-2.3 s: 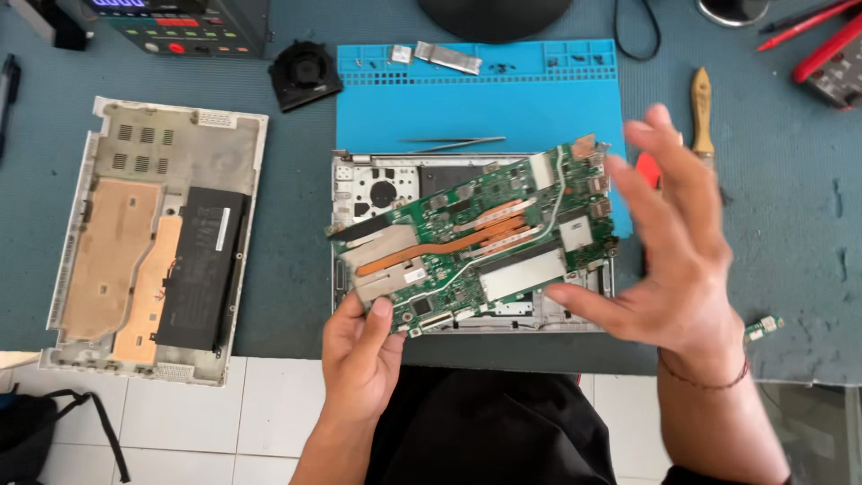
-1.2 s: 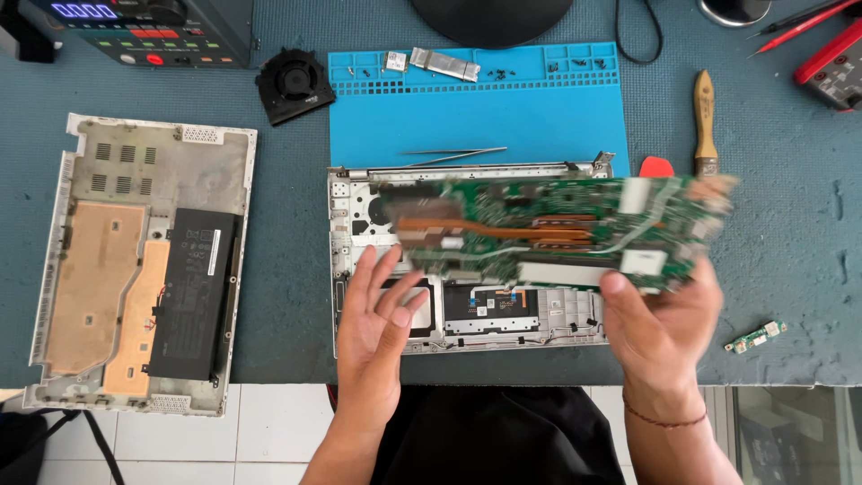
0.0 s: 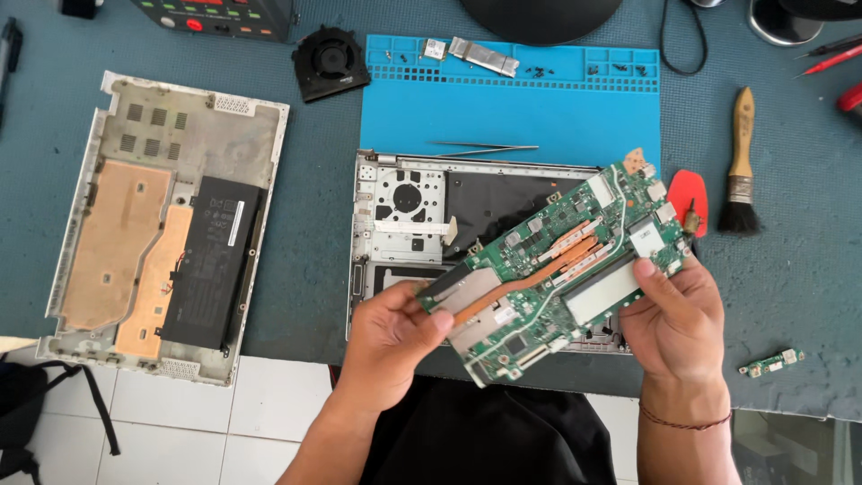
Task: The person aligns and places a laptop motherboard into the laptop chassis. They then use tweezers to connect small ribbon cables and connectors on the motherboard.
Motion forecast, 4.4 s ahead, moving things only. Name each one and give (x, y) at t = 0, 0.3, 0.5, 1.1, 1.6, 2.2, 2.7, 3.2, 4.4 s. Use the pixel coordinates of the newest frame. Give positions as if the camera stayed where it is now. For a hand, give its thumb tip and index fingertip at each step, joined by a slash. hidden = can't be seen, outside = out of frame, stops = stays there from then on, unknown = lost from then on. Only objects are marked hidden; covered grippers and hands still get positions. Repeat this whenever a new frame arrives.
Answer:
green laptop motherboard with copper heat pipe: (559, 269) (561, 258) (560, 248) (556, 251) (574, 270) (711, 264) (688, 273) (664, 292) (572, 261)
left hand: (447, 325)/(452, 300) (460, 339)/(455, 303) (467, 341)/(460, 314) (462, 342)/(458, 313) (463, 339)/(451, 279) (338, 297)/(336, 277) (355, 291)/(346, 267) (357, 289)/(347, 263) (467, 329)/(471, 292)
right hand: (644, 270)/(639, 227) (643, 274)/(639, 226) (613, 275)/(634, 213) (607, 275)/(625, 219) (612, 312)/(642, 265) (752, 302)/(748, 306) (728, 298)/(737, 258) (720, 309)/(738, 298) (611, 303)/(641, 262)

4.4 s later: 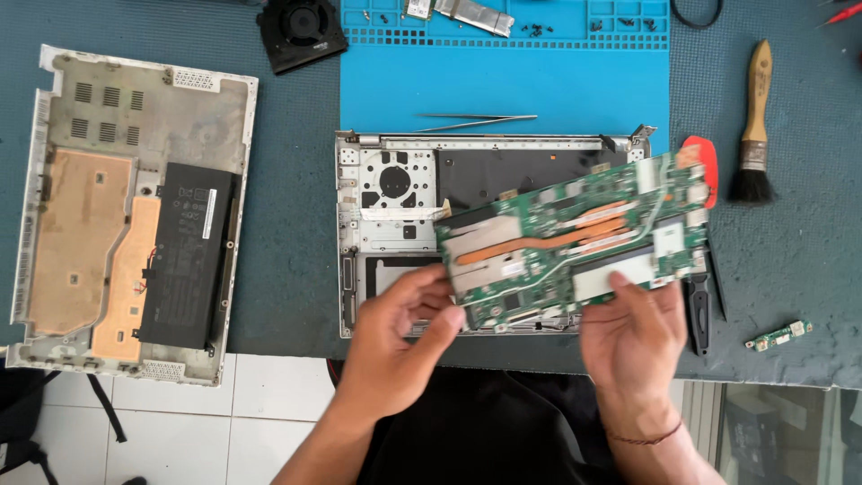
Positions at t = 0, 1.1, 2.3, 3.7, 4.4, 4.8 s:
green laptop motherboard with copper heat pipe: (575, 245) (499, 262) (531, 294) (538, 225) (557, 221) (554, 218)
left hand: (463, 324)/(466, 282) (392, 306)/(406, 272) (243, 312)/(256, 276) (430, 280)/(406, 227) (470, 270)/(434, 210) (466, 269)/(429, 212)
right hand: (616, 287)/(649, 242) (590, 299)/(591, 283) (613, 327)/(615, 261) (637, 286)/(650, 278) (642, 284)/(665, 244) (636, 284)/(663, 245)

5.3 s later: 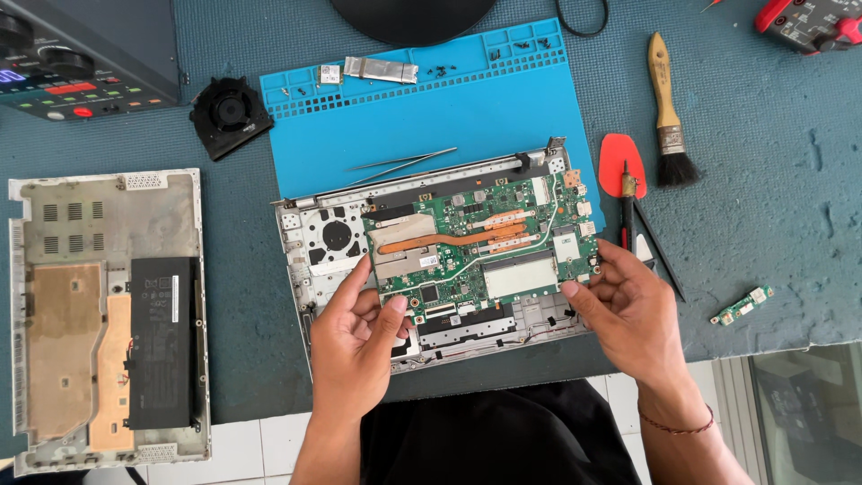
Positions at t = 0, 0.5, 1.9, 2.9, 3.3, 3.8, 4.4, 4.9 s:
green laptop motherboard with copper heat pipe: (482, 241) (477, 240) (229, 321) (403, 217) (399, 205) (432, 218) (426, 189) (443, 213)
left hand: (397, 311)/(364, 263) (391, 313)/(358, 263) (124, 399)/(129, 382) (298, 245)/(286, 248) (302, 244)/(288, 248) (332, 241)/(338, 258) (280, 176)/(274, 248) (358, 245)/(329, 202)
right hand: (572, 296)/(599, 252) (563, 300)/(595, 247) (465, 308)/(466, 264) (535, 243)/(532, 187) (577, 231)/(576, 202) (522, 249)/(550, 169) (525, 235)/(561, 154) (528, 246)/(552, 172)

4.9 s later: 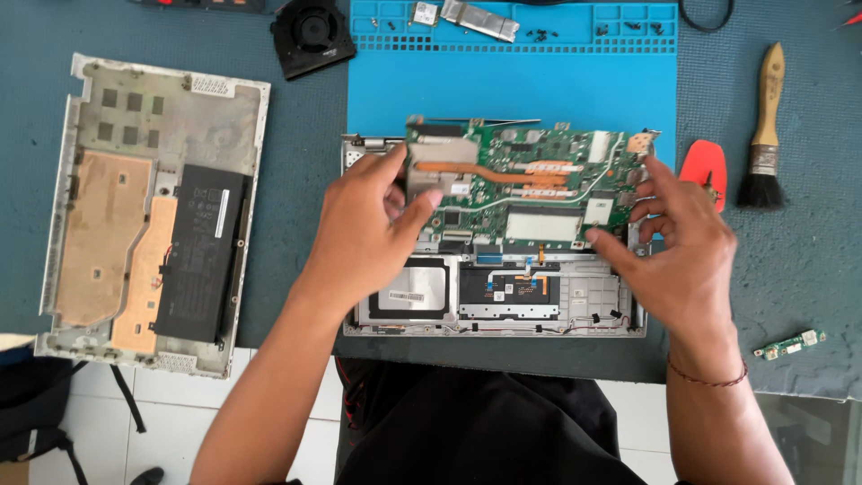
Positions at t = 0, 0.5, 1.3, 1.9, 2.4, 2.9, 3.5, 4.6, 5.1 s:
green laptop motherboard with copper heat pipe: (525, 185) (507, 186) (488, 196) (524, 193) (528, 189) (526, 198) (531, 202) (542, 202) (545, 202)
left hand: (440, 197)/(409, 147) (430, 216)/(399, 152) (431, 214)/(385, 154) (455, 205)/(419, 153) (451, 209)/(428, 159) (459, 240)/(428, 188) (455, 249)/(435, 197) (473, 244)/(448, 192) (476, 244)/(451, 192)
right hand: (598, 238)/(650, 165) (570, 259)/(613, 184) (555, 268)/(578, 222) (588, 260)/(617, 221) (588, 256)/(619, 212) (600, 258)/(615, 219) (602, 271)/(621, 233) (608, 276)/(632, 239) (612, 271)/(632, 242)

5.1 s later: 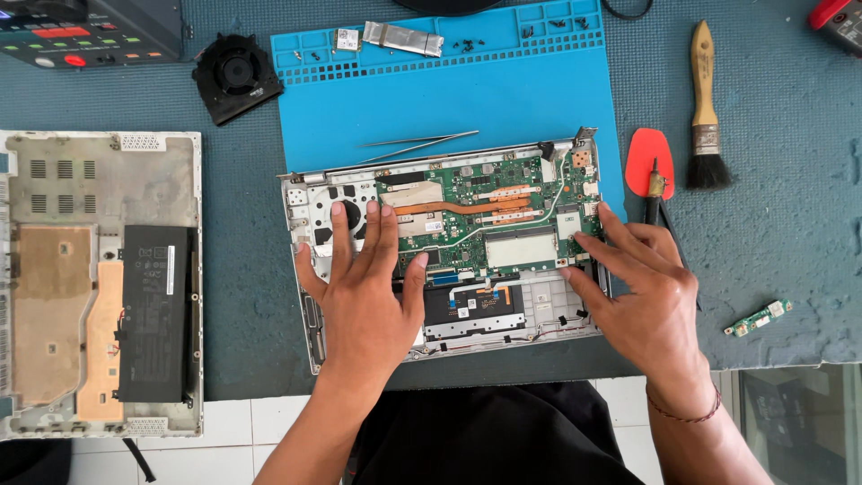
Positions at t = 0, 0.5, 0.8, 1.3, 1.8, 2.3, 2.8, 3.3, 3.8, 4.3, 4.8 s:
left hand: (425, 267)/(393, 218) (423, 270)/(390, 215) (427, 266)/(396, 218) (419, 260)/(404, 236) (423, 259)/(411, 240) (432, 266)/(417, 246) (427, 261)/(413, 247) (439, 294)/(411, 240) (426, 292)/(416, 247) (458, 309)/(445, 275) (458, 292)/(453, 293)
right hand: (567, 273)/(581, 243) (569, 275)/(586, 245) (568, 277)/(589, 242) (568, 280)/(594, 247) (574, 274)/(598, 241) (575, 274)/(604, 218) (574, 280)/(596, 209) (583, 282)/(606, 210) (601, 273)/(605, 228) (610, 252)/(609, 222) (609, 260)/(608, 234)

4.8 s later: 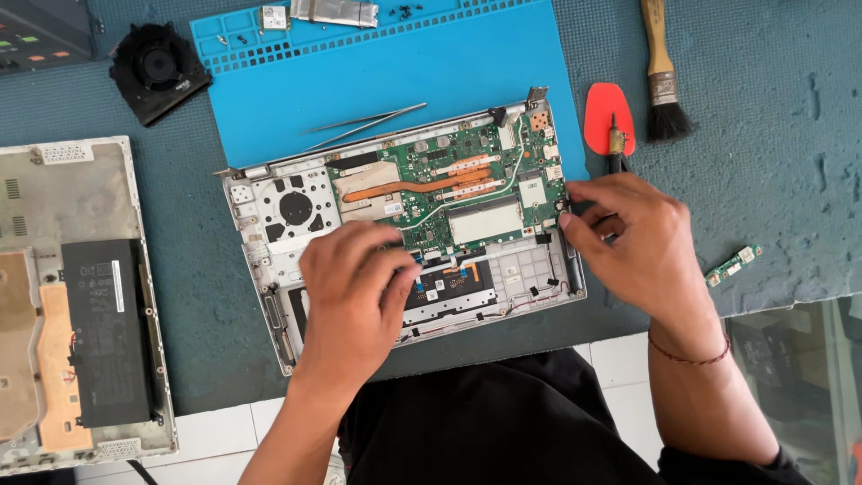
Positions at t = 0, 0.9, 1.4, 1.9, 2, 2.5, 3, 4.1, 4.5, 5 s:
left hand: (417, 274)/(412, 276) (383, 279)/(383, 267) (382, 272)/(381, 260) (380, 269)/(374, 260) (380, 270)/(377, 260) (385, 268)/(380, 262) (382, 267)/(377, 260) (386, 276)/(393, 245) (398, 280)/(405, 249) (404, 281)/(399, 253)
right hand: (572, 224)/(568, 197) (565, 239)/(595, 189) (535, 243)/(560, 235) (536, 247)/(540, 243) (541, 245)/(547, 243) (554, 241)/(556, 239) (554, 243)/(554, 246) stops

